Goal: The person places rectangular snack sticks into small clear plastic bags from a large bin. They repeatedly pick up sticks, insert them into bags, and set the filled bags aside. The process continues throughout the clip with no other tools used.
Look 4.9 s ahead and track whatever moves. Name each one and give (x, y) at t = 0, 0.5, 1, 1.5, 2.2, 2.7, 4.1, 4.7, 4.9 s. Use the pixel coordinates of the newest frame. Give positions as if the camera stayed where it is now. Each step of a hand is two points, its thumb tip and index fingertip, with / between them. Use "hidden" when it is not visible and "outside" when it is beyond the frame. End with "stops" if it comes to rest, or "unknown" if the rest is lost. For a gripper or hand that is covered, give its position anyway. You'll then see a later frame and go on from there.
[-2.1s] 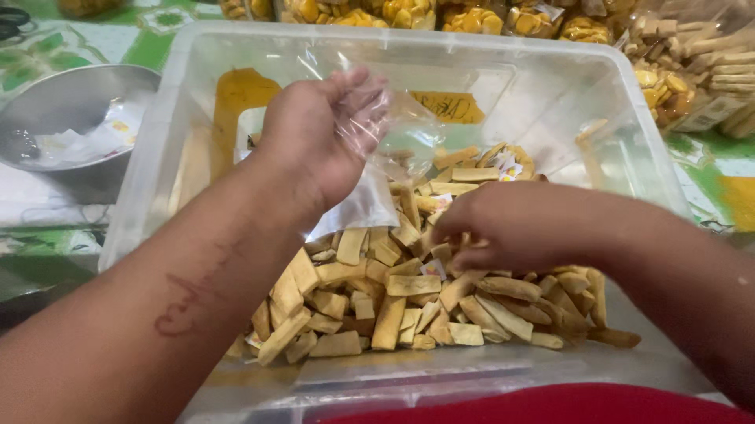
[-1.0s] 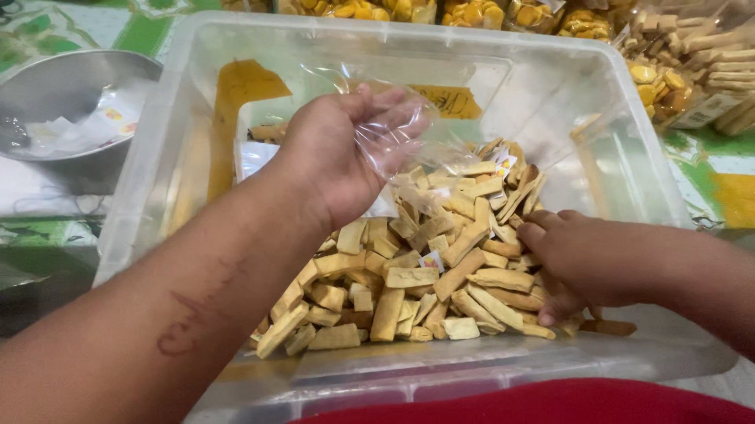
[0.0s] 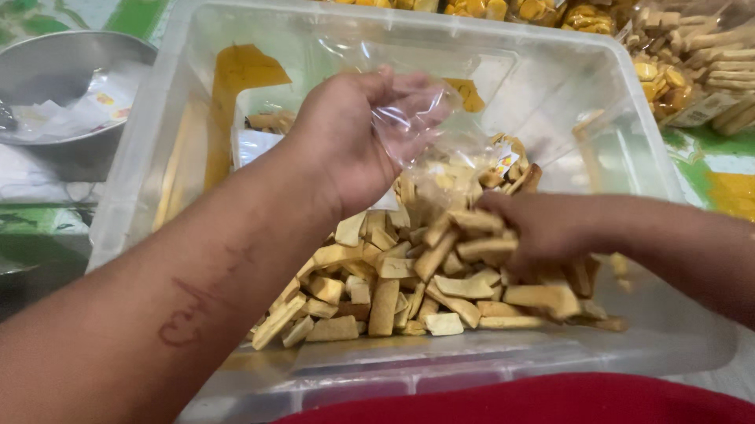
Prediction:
clear plastic bag: (425, 132) (417, 121) (384, 70) (397, 80) (410, 92) (415, 96) (391, 66) (400, 52) (402, 46)
bunch of small paper labels: (504, 158) hidden hidden hidden hidden hidden (406, 124) (377, 99) (378, 99)
left hand: (379, 71)/(425, 81) (354, 58)/(406, 68) (303, 27)/(364, 40) (319, 34)/(376, 53) (333, 45)/(387, 65) (338, 45)/(392, 66) (371, 88)/(424, 81) (330, 59)/(378, 57) (326, 63)/(375, 56)
right hand: (505, 278)/(476, 212) (501, 119)/(499, 103) (495, 175)/(475, 123) (495, 140)/(484, 133) (495, 188)/(464, 143) (485, 174)/(482, 171) (441, 74)/(421, 61) (500, 196)/(492, 189) (506, 196)/(497, 195)

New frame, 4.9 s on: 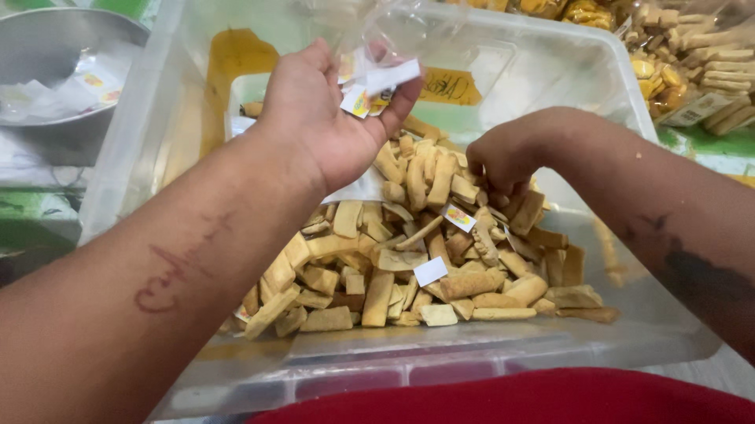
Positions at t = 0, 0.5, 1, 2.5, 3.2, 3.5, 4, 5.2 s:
clear plastic bag: (401, 29) (396, 25) (396, 22) (425, 68) (432, 69) (419, 87) (422, 101) (385, 74)
bunch of small paper labels: (375, 85) (381, 63) (389, 63) hidden hidden (503, 139) (503, 139) hidden
left hand: (322, 45)/(372, 39) (328, 28)/(386, 29) (341, 6)/(389, 9) (351, 1)/(394, 17) (346, 6)/(401, 26) (344, 24)/(396, 47) (355, 43)/(410, 63) (296, 27)/(363, 39)
right hand: (502, 188)/(492, 187) (440, 179)/(465, 203) (447, 57)/(412, 90) (473, 200)/(471, 148) (494, 177)/(512, 171) (499, 260)/(534, 240) (515, 301)/(539, 288) (417, 156)/(404, 141)

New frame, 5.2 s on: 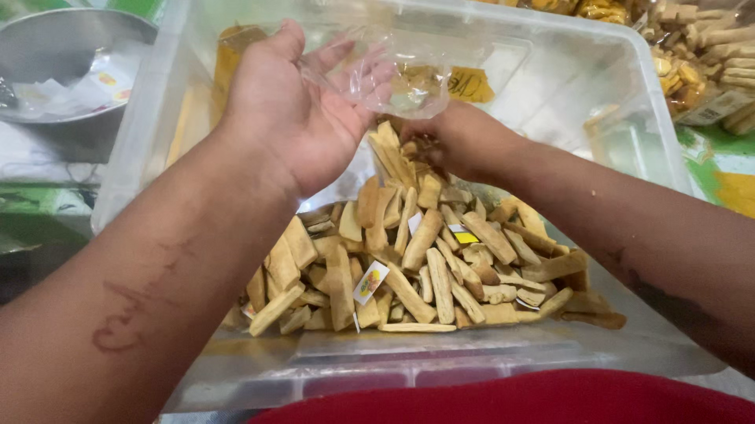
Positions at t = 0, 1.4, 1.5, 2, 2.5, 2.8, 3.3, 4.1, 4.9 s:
clear plastic bag: (383, 73) (384, 69) (385, 69) (383, 69) (373, 65) (368, 56) (360, 53) (358, 51) (359, 58)
stack of snack sticks: hidden (422, 125) (425, 126) (422, 127) (436, 123) (405, 173) (427, 200) (388, 186) (405, 158)
left hand: (289, 26)/(360, 36) (290, 19)/(359, 38) (291, 20)/(359, 39) (289, 17)/(356, 37) (281, 19)/(351, 34) (274, 14)/(347, 28) (266, 12)/(338, 25) (260, 6)/(338, 18) (264, 20)/(336, 27)
right hand: (420, 157)/(406, 141) (438, 130)/(432, 128) (437, 138)/(436, 133) (428, 133)/(431, 122) (431, 146)/(434, 123) (414, 187)/(399, 160) (434, 205)/(405, 180) (388, 211)/(386, 180) (405, 163)/(412, 157)

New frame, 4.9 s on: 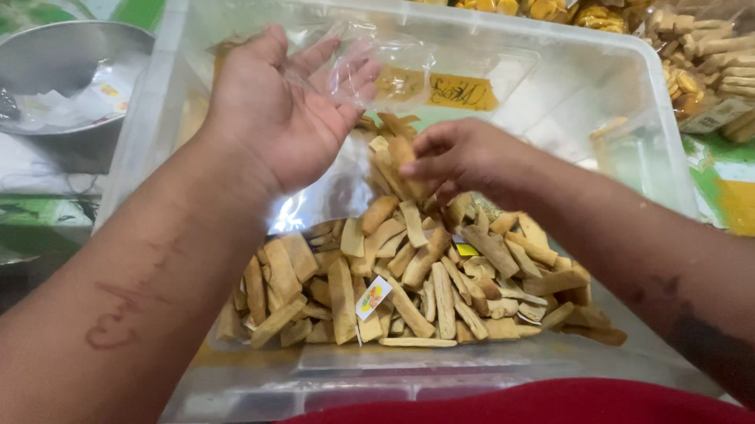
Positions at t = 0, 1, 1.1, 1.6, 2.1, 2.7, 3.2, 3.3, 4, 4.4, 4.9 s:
clear plastic bag: (363, 68) (373, 86) (373, 86) (357, 67) (381, 90) (363, 78) (361, 45) (355, 46) (413, 93) (443, 62) (461, 112)
stack of snack sticks: (407, 165) (380, 183) (380, 183) (451, 72) (409, 104) (378, 109) (385, 77) (387, 79) (357, 95) (390, 68) (420, 139)
left hand: (272, 32)/(341, 39) (289, 47)/(355, 58) (289, 49)/(351, 59) (276, 42)/(332, 35) (389, 64)/(407, 72) (347, 53)/(370, 61) (342, 30)/(369, 30) (352, 32)/(382, 32) (340, 24)/(366, 34) (342, 0)/(393, 23) (426, 86)/(434, 109)
right hand: (407, 169)/(414, 164) (383, 209)/(397, 186) (384, 206)/(396, 183) (452, 111)/(475, 76) (404, 129)/(403, 74) (378, 150)/(380, 70) (389, 126)/(407, 42) (388, 129)/(404, 44) (386, 141)/(387, 70) (453, 71)/(454, 26) (457, 156)/(430, 74)

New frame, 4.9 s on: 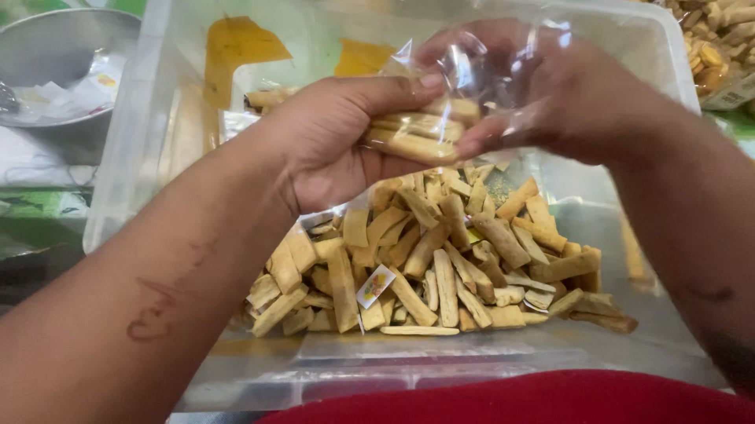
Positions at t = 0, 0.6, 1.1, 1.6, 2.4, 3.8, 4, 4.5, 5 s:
clear plastic bag: (460, 100) (403, 47) (395, 50) (416, 53) hidden (386, 44) (382, 45) (423, 57) (429, 67)
stack of snack sticks: (419, 130) (354, 60) (343, 64) (363, 70) hidden (351, 66) (346, 69) (379, 84) (400, 114)
golden snack stick: hidden hidden (468, 64) (492, 9) hidden (349, 33) (343, 40) (377, 54) (400, 75)
golden snack stick: hidden hidden hidden hidden (398, 113) (420, 130) (446, 98) (477, 4) (393, 54)
left hand: (423, 73)/(433, 98) (337, 10)/(355, 17) (319, 5)/(341, 14) (352, 9)/(379, 22) unknown
right hand: (457, 146)/(428, 61) (415, 171)/(402, 150) (493, 47)/(499, 59) (538, 4)/(538, 10) (441, 90)/(422, 73) (431, 140)/(436, 127) (461, 102)/(458, 99) (524, 9)/outside (447, 60)/(443, 44)

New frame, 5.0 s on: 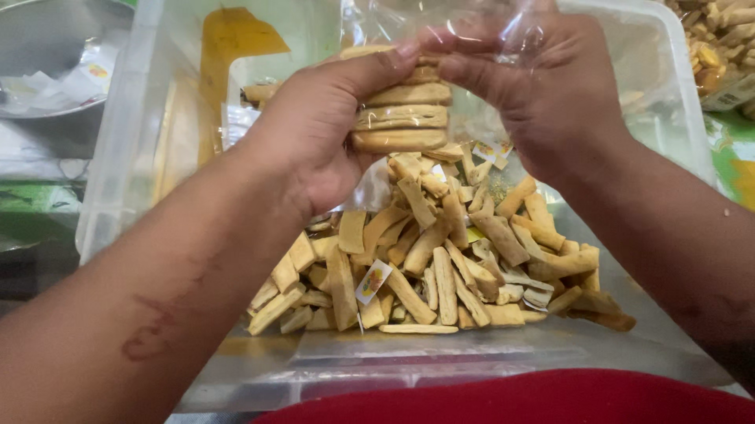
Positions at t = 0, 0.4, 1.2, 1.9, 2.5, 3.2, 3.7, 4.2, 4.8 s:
clear plastic bag: (431, 71) (389, 54) (393, 81) (402, 81) (420, 76) (434, 78) (418, 89) (430, 100) (444, 106)
stack of snack sticks: (401, 118) (347, 79) (366, 124) (365, 119) (392, 123) (397, 137) (393, 150) (398, 159) (406, 163)
golden snack stick: (401, 78) (342, 48) (362, 96) (359, 87) (388, 88) (393, 101) (392, 111) (400, 121) (411, 123)
golden snack stick: (395, 58) (344, 27) (366, 72) (365, 64) (396, 63) (402, 77) (403, 91) (412, 99) (424, 100)
pair of snack sticks: (439, 152) (439, 152) (487, 67) (509, 48) (494, 27) (454, 40) (412, 55) (420, 72) (436, 66)
left hand: (400, 46)/(416, 55) (334, 7)/(350, 15) (354, 68)/(364, 81) (352, 61)/(361, 69) (379, 36)/(392, 59) (393, 35)/(409, 69) (405, 56)/(408, 71) (408, 67)/(418, 88) (419, 74)/(430, 98)
right hand: (450, 64)/(446, 48) (450, 109)/(440, 90) (518, 52)/(502, 52) (545, 53)/(517, 32) (525, 43)/(538, 5) (504, 54)/(526, 35) (464, 76)/(477, 50) (464, 97)/(470, 65) (474, 93)/(483, 57)

